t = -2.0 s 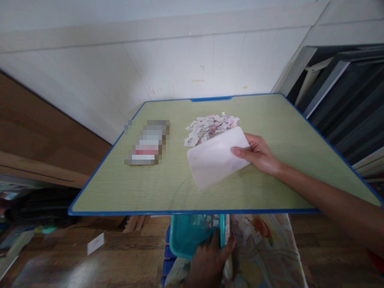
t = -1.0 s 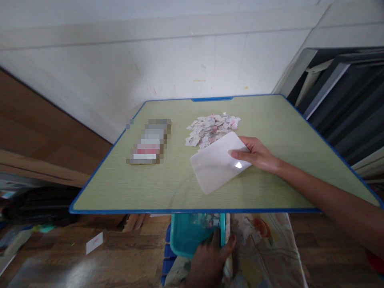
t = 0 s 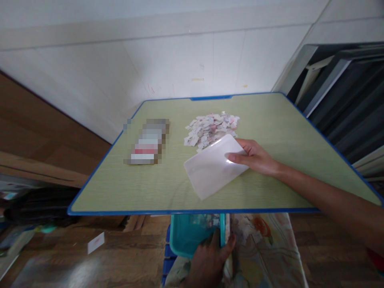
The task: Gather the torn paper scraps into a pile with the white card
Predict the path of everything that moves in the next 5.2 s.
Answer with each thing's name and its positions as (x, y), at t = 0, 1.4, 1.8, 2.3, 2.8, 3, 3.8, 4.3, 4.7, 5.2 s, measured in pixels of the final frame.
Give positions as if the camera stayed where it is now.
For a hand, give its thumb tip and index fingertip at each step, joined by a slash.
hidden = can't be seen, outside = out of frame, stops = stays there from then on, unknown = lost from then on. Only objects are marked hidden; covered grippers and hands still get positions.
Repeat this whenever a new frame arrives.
white plastic card: (217, 166) (212, 169) (210, 173) (211, 173) (214, 166) (228, 145) (259, 119) (260, 118) (255, 121) (257, 121)
right hand: (231, 157)/(222, 153) (227, 161)/(217, 155) (227, 166)/(217, 158) (227, 168)/(217, 159) (230, 159)/(222, 152) (241, 139)/(235, 134) (267, 117)/(266, 112) (268, 117)/(268, 110) (265, 119)/(263, 114) (265, 120)/(265, 114)

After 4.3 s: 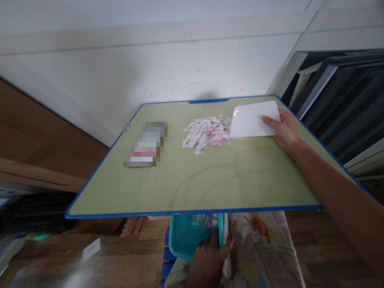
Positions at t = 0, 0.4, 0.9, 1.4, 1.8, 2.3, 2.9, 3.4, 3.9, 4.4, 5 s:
white plastic card: (255, 120) (251, 123) (252, 124) (245, 130) (241, 134) (242, 146) (237, 136) (218, 164) (220, 165) (221, 151) (210, 173)
right hand: (263, 119)/(263, 113) (260, 122)/(258, 116) (260, 122)/(260, 116) (254, 127)/(250, 122) (250, 132)/(247, 127) (251, 140)/(245, 135) (248, 136)/(244, 132) (234, 161)/(226, 154) (236, 163)/(228, 157) (234, 153)/(229, 149) (228, 175)/(221, 173)

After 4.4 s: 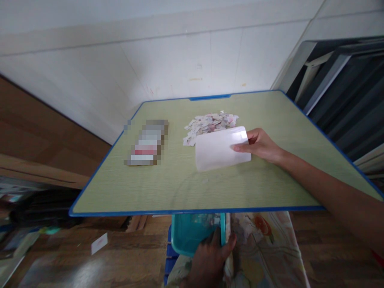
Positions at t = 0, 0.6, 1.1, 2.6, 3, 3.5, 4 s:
white plastic card: (223, 149) (211, 172) (221, 175) (207, 187) (205, 191) (210, 170) (230, 132)
left hand: (219, 259)/(233, 235) (219, 258)/(234, 235) (219, 257)/(235, 235) (221, 259)/(235, 236) (223, 252)/(235, 237) (221, 252)/(234, 236) (218, 255)/(234, 234)
right hand: (236, 151)/(231, 147) (230, 174)/(223, 172) (238, 171)/(229, 169) (225, 195)/(235, 193) (224, 199)/(233, 197) (228, 179)/(221, 175) (243, 134)/(238, 130)

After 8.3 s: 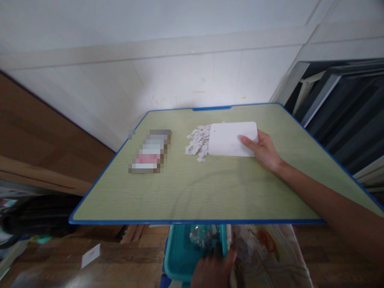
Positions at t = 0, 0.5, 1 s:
white plastic card: (233, 139) (224, 158) (214, 176)
right hand: (244, 139)/(239, 133) (236, 155)/(229, 152) (228, 171)/(219, 167)

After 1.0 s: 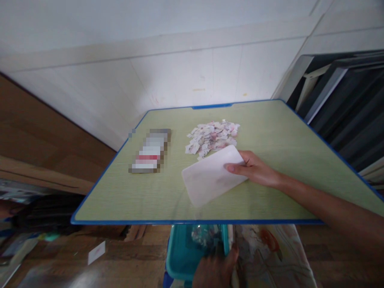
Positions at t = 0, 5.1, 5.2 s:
white plastic card: (215, 175) (259, 182) (254, 161)
right hand: (229, 170)/(220, 166) (263, 165)/(255, 162) (260, 152)/(252, 148)

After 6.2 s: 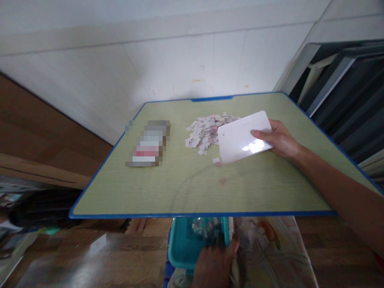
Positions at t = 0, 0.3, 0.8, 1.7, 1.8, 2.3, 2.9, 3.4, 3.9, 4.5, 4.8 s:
white plastic card: (245, 138) (243, 132) (242, 132) (254, 129) (252, 132) (253, 172) (254, 164) (242, 152) (242, 135) (237, 164) (231, 163)
white paper scrap: (216, 161) (216, 161) (215, 156) (231, 158) (232, 159) (259, 211) (264, 215) hidden hidden hidden hidden
reddish paper scrap: (223, 181) (223, 181) (223, 181) (223, 181) (223, 181) (223, 181) (223, 181) (222, 182) (194, 167) stops
pale pink paper scrap: (219, 165) (219, 165) (219, 165) (219, 165) (219, 165) (219, 165) (219, 165) (219, 165) (219, 165) (229, 203) (218, 198)
right hand: (253, 134)/(248, 128) (254, 130)/(248, 124) (252, 132)/(247, 126) (264, 129)/(261, 124) (261, 131)/(259, 127) (261, 161)/(252, 158) (261, 154)/(252, 149) (251, 148)/(243, 143) (251, 137)/(247, 134) (247, 160)/(242, 157) (244, 161)/(237, 156)

